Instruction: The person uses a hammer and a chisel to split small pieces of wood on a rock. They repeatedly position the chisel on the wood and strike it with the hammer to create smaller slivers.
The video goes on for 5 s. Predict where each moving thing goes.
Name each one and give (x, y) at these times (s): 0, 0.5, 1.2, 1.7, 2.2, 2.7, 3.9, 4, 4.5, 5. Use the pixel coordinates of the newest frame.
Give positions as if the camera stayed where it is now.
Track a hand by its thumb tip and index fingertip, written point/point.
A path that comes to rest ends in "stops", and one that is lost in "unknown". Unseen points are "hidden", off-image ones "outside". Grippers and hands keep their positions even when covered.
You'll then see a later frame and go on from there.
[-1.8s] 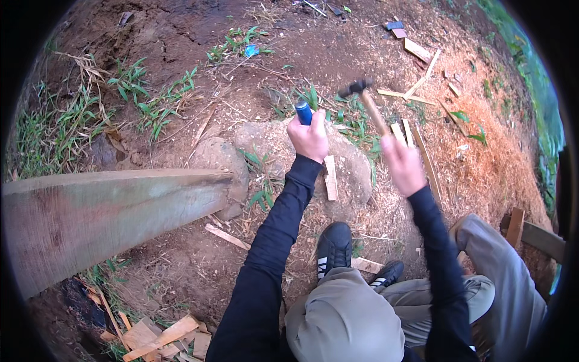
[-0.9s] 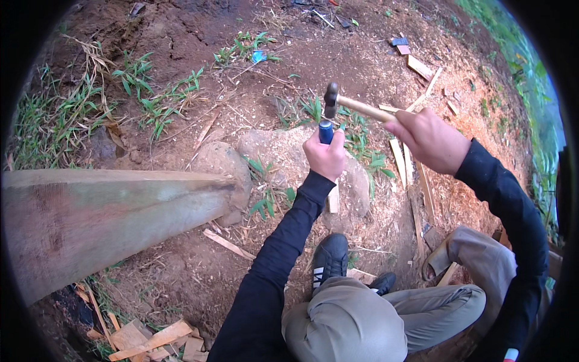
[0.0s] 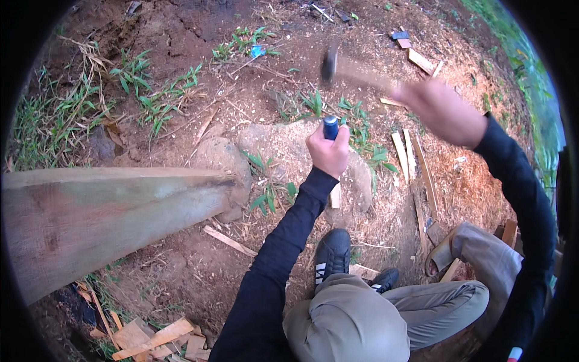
ball-peen hammer with wooden handle: (366, 77) (379, 30) (371, 75) (381, 108) (387, 48) (361, 162) (367, 24) (362, 68) (391, 8) (371, 154)
blue-handled chisel: (331, 133) (326, 125) (338, 129) (338, 134) (343, 131) (319, 123) (332, 122) (332, 124) (333, 124) (328, 123)
left hand: (343, 124)/(341, 136) (340, 122)/(339, 132) (347, 123)/(345, 135) (349, 127)/(346, 134) (355, 125)/(351, 135) (332, 118)/(329, 127) (342, 116)/(340, 126) stops
right hand: (400, 88)/(397, 85) (412, 56)/(420, 88) (402, 89)/(426, 110) (403, 124)/(416, 132) (410, 74)/(422, 100) (344, 187)/(360, 193) (394, 57)/(396, 59) (389, 85)/(393, 87) (416, 56)/(402, 38) (364, 172)/(370, 186)

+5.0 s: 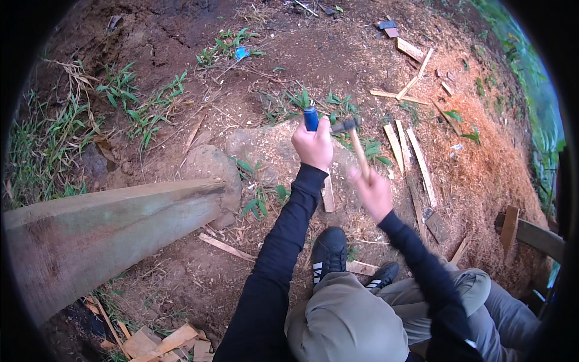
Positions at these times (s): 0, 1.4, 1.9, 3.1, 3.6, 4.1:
ball-peen hammer with wooden handle: (358, 151) (325, 187) (332, 186) (335, 123) (332, 57) (335, 130)
blue-handled chisel: (311, 123) (285, 165) (288, 173) (305, 157) (317, 153) (317, 153)
small pale wood block: (328, 192) (318, 208) (322, 207) (325, 214) stops
left hand: (324, 117)/(323, 127) (300, 154)/(298, 166) (301, 162)/(299, 175) (316, 151)/(315, 163) (328, 151)/(326, 162) (326, 149)/(323, 161)
right hand: (352, 170)/(360, 183) (318, 224)/(334, 215) (317, 223)/(336, 216) (356, 128)/(381, 128) (358, 77)/(383, 91) (363, 136)/(362, 126)

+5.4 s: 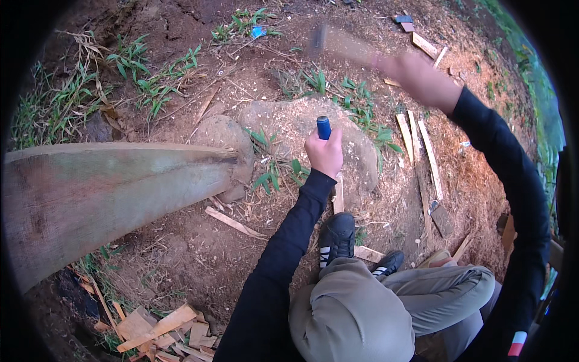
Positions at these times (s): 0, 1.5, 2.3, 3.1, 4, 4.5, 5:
ball-peen hammer with wooden handle: (355, 51) (356, 108) (376, 26) (342, 170) (406, 130) (416, 133) (410, 134)
blue-handled chisel: (324, 132) (329, 139) (330, 137) (290, 189) (349, 171) (331, 166) (359, 181)
small pale wood block: (338, 193) (338, 193) (338, 193) (333, 189) (379, 142) (388, 152) (388, 150)
left hand: (334, 129)/(334, 142) (339, 134)/(337, 145) (342, 137)/(340, 145) (307, 174)/(303, 190) (363, 166)/(359, 150) (354, 150)/(347, 150) (376, 173)/(375, 156)
right hand: (379, 72)/(381, 69) (380, 109)/(383, 99) (398, 52)/(409, 70) (329, 195)/(346, 197) (371, 150)/(394, 148) (384, 152)/(400, 155) (384, 155)/(397, 159)

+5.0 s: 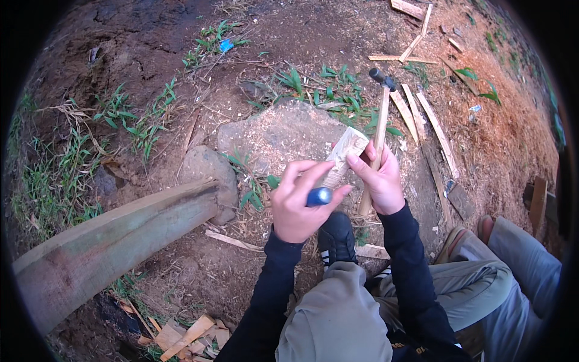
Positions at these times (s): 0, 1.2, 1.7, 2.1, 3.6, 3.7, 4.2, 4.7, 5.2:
ball-peen hammer with wooden handle: (381, 125) (399, 141) (390, 162) (378, 172) (348, 157) (347, 158) (343, 163) (341, 165) (381, 173)
blue-handled chisel: (318, 197) (312, 204) (298, 193) (301, 188) (275, 166) (278, 170) (278, 174) (283, 181) (303, 179)
small pale wood block: (342, 157) (333, 170) (322, 173) (319, 174) (328, 185) (328, 188) (331, 195) (329, 195) (343, 201)
left hand: (340, 183)/(331, 165) (319, 174)/(313, 171) (304, 165)/(298, 164) (304, 167)/(298, 166) (256, 143)/(268, 153) (259, 150)/(268, 155) (272, 152)/(269, 154) (284, 161)/(278, 163) (316, 155)/(311, 176)
right hand: (350, 157)/(370, 158) (340, 184)/(374, 171) (330, 187)/(361, 184) (325, 191)/(352, 190) (329, 192)/(345, 187) (329, 195)/(345, 188) (331, 202)/(346, 194) (329, 207)/(344, 197) (368, 194)/(375, 203)

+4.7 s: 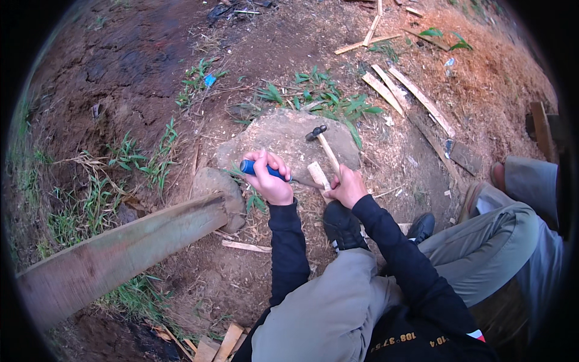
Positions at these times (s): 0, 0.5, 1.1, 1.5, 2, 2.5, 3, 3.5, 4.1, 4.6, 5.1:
ball-peen hammer with wooden handle: (328, 152) (363, 147) (384, 164) (385, 165) (383, 165) (375, 170) (381, 169) (382, 169) (382, 168) (363, 125) (346, 47)
blue-handled chisel: (268, 172) (280, 164) (294, 168) (294, 163) (292, 161) (282, 148) (292, 150) (300, 153) (301, 153) (307, 147) (312, 148)
left hand: (263, 155)/(260, 158) (285, 141)/(286, 160) (312, 152)/(305, 169) (314, 151)/(305, 160) (304, 149)/(299, 159) (291, 130)/(290, 142) (305, 133)/(302, 149) (316, 139)/(310, 151) (315, 141)/(310, 153) (319, 137)/(315, 146) (322, 139)/(320, 148)
right hand: (329, 194)/(339, 181) (356, 169)/(368, 177) (383, 188)/(390, 201) (383, 188)/(388, 200) (380, 190)/(384, 200) (377, 196)/(382, 202) (380, 195)/(386, 202) (381, 195)/(385, 201) (382, 195)/(386, 201) (389, 153)/(399, 162) (380, 84)/(401, 117)

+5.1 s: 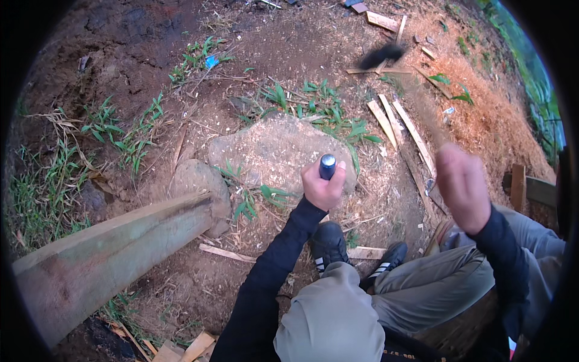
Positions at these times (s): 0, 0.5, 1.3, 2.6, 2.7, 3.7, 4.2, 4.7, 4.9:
ball-peen hammer with wooden handle: (418, 101) (383, 140) (371, 134) (357, 117) (358, 99) (347, 59) (358, 83) (356, 71) (356, 128)
blue-handled chisel: (327, 170) (322, 168) (318, 158) (298, 149) (303, 151) (309, 152) (315, 152) (319, 152) (319, 157)
left hand: (340, 164)/(335, 171) (336, 161)/(331, 167) (331, 152)/(328, 159) (311, 142)/(310, 150) (312, 143)/(312, 151) (322, 144)/(319, 152) (327, 146)/(324, 154) (330, 147)/(326, 155) (332, 148)/(329, 154)
right hand: (439, 149)/(438, 176) (412, 168)/(414, 182) (406, 158)/(410, 169) (393, 143)/(405, 160) (390, 139)/(403, 157) (375, 129)/(390, 136) (386, 129)/(397, 148) (386, 116)/(399, 140) (378, 147)/(397, 155)

